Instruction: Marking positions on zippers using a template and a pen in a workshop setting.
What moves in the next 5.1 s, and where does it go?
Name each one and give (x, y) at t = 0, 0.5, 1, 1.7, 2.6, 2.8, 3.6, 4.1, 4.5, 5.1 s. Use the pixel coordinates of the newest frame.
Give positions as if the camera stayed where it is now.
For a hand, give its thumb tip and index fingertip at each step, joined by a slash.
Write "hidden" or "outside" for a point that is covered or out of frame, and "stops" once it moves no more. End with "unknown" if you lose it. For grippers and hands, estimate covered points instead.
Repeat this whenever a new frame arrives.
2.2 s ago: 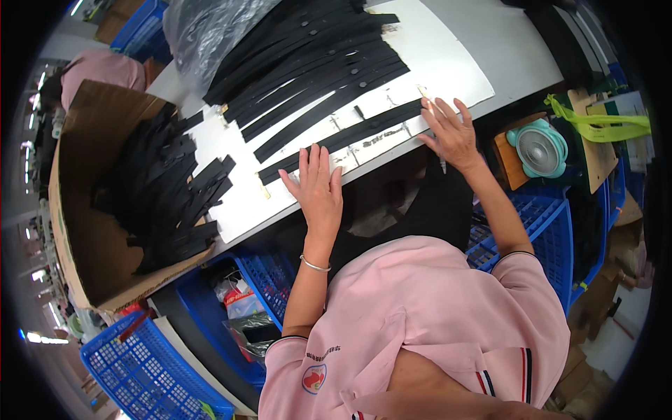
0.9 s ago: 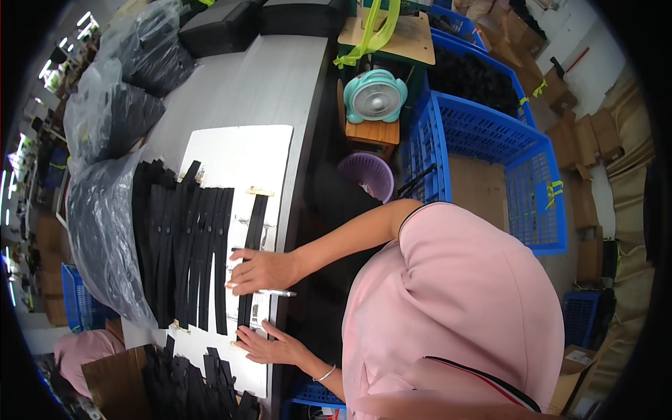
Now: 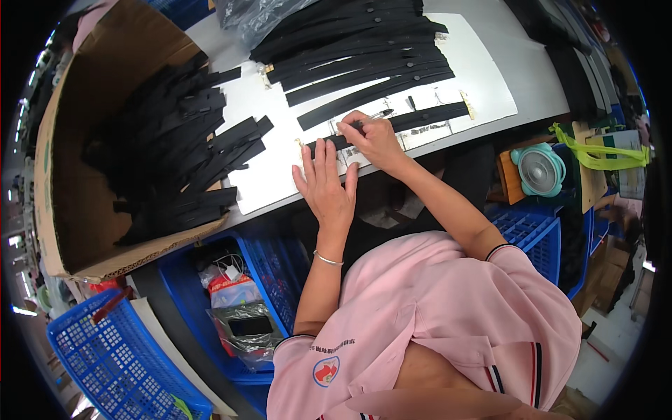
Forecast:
pen with black grip: (369, 119) (360, 128) (353, 131) (413, 108) (408, 112) (405, 111) (457, 97) (454, 100) (448, 98) (479, 105)
black zipper: hidden hidden (390, 125) (388, 127) (392, 124) (392, 124) (394, 127) (393, 127) (387, 127) (376, 84)
right hand: (340, 128)/(344, 132) (338, 131)/(342, 132) (340, 140)/(343, 140) (392, 108)/(395, 115) (392, 116)/(400, 125) (391, 118)/(397, 123) (439, 94)/(436, 101) (436, 99)/(436, 108) (432, 102)/(431, 109) (455, 92)/(450, 88)

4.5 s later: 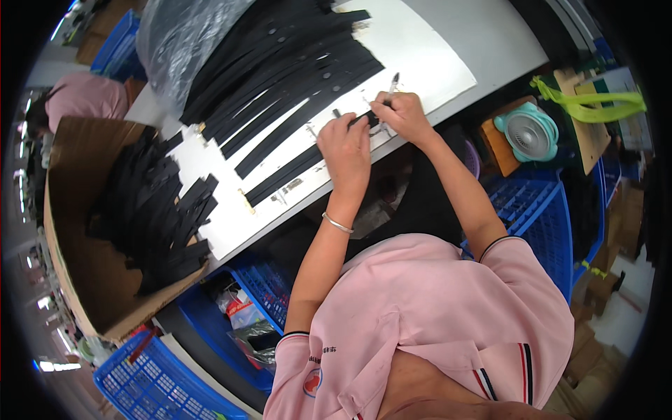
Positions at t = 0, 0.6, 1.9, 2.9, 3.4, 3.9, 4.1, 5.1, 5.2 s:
pen with black grip: (391, 92) (427, 91) (413, 124) (425, 139) (297, 150) (302, 151) (302, 153) (360, 154) (361, 155)
black zipper: (318, 153) (302, 109) (308, 120) stops
black zipper: hidden hidden (285, 177) (322, 148) (328, 143) (327, 145) (327, 145) (323, 147) (321, 149)
left hand: (368, 130)/(364, 120) (344, 115)/(327, 96) (336, 152)/(331, 141) (305, 193)/(273, 181) (308, 192)/(276, 179) unknown
right hand: (372, 104)/(376, 109) (395, 85)/(390, 81) (378, 106)/(375, 95) (403, 115)/(396, 102) (280, 163)/(283, 161) (281, 163)/(286, 161) (285, 167)/(292, 169) (336, 141)/(332, 135) (335, 141)/(331, 136)

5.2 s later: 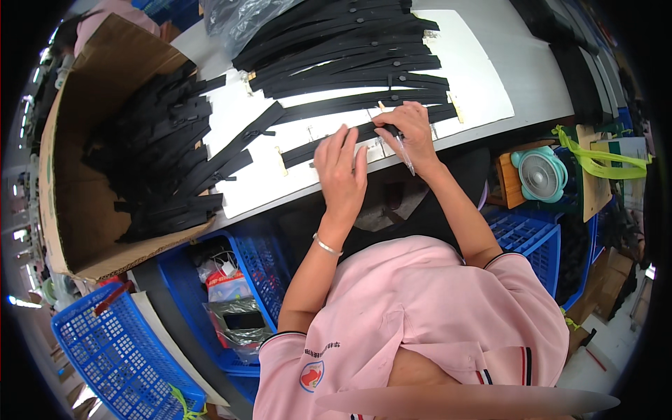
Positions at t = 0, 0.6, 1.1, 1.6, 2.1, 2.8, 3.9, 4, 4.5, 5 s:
pen with black grip: (402, 147) (404, 115) (401, 121) (400, 131) (442, 158) (448, 151) (446, 111) (445, 112) (462, 116) (464, 123)
black zipper: (366, 131) (371, 130) (369, 130) (372, 129) (376, 128) (366, 133) (366, 134) (366, 134) (355, 83) hidden
pile of black zippers: (338, 47) (338, 47) (338, 47) (338, 47) (338, 47) (338, 47) (338, 47) (338, 47) (338, 44) (320, 9)
left hand: (361, 151)/(354, 133) (369, 138)/(366, 132) (369, 137)/(366, 132) (369, 137)/(366, 133) (370, 133)/(368, 127) (416, 124)/(415, 116) (417, 125)/(416, 118) (417, 125)/(416, 118) (395, 82)/(374, 45) (348, 12)/outside
right hand: (379, 129)/(380, 122) (379, 117)/(380, 119) (378, 122)/(383, 127) (384, 130)/(387, 131) (429, 132)/(435, 118) (430, 127)/(436, 115) (429, 111)/(430, 116) (427, 112)/(429, 117) (437, 113)/(434, 119) (438, 118)/(437, 123)

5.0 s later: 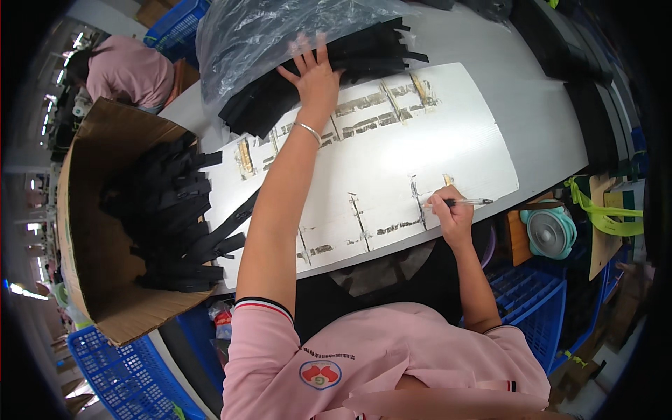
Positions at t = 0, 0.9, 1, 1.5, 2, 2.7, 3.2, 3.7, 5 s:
pen with black grip: (460, 203) (463, 186) (463, 183) (458, 179) (404, 248) (432, 240) (449, 234) (454, 235) (336, 217)
black zipper: (217, 235) (217, 235) (217, 235) (248, 247) (312, 247) (352, 238) (351, 235) (345, 234) (339, 241)
left hand: (343, 72)/(322, 36) (326, 164)/(312, 138) (285, 190)/(273, 169) (308, 207)/(304, 205) (367, 235)/(361, 214) (360, 244)/(347, 222) (346, 254)/(330, 231) (321, 253)/(303, 233) (325, 253)/(306, 234)
right hand: (432, 198)/(431, 203) (438, 184)/(434, 188) (439, 181)/(434, 186) (437, 177)/(432, 179) (398, 222)/(394, 208) (418, 218)/(432, 199) (437, 209)/(442, 195) (443, 207)/(445, 192) (314, 228)/(318, 229)

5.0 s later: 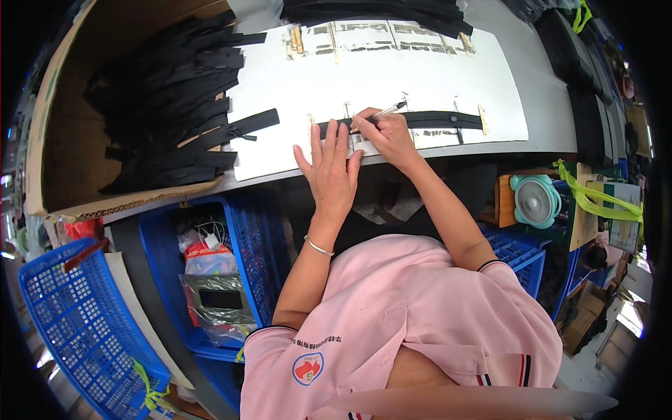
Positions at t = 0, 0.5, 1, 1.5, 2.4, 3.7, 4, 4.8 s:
pen with black grip: (380, 115) (414, 112) (427, 111) (428, 115) (455, 153) (485, 126) (471, 121) (474, 123)
left hand: (358, 153)/(344, 127) (356, 154)/(342, 128) (374, 155)/(360, 123) (395, 157)/(387, 127) (380, 142)/(370, 118) (440, 127)/(440, 120) stops
right hand: (356, 121)/(356, 126) (386, 114)/(381, 120) (417, 105)/(412, 113) (412, 111)/(409, 118) (452, 128)/(463, 118) (467, 114)/(463, 111) (455, 115)/(451, 116) (457, 118)/(452, 122)

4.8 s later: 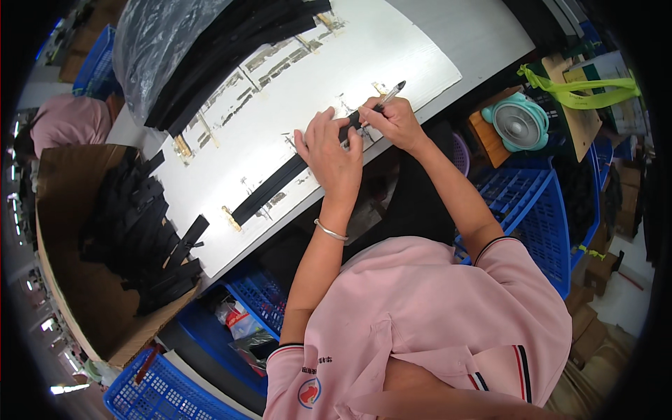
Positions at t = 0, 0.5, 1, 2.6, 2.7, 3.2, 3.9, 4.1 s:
pen with black grip: (384, 102) (384, 98) (410, 88) (380, 134) (357, 178) (401, 138) (355, 148) (282, 158)
black zipper: (294, 168) (297, 164) (275, 123) (264, 115) stops
black zipper: (177, 255) (177, 255) (177, 255) (244, 200) (260, 195) (297, 163) (288, 170) (292, 168)
left hand: (352, 133)/(347, 126) (353, 130)/(346, 121) (318, 127)/(300, 108) (304, 168)/(291, 155) (336, 165)/(319, 144) (306, 188)/(277, 170) (284, 205)/(254, 193) (288, 204)/(257, 191)
right hand: (360, 112)/(361, 116) (362, 112)/(363, 116) (384, 90)/(379, 100) (358, 111)/(352, 101) (343, 148)/(335, 136) (381, 123)/(375, 103) (314, 154)/(307, 150) (263, 177)/(264, 177)

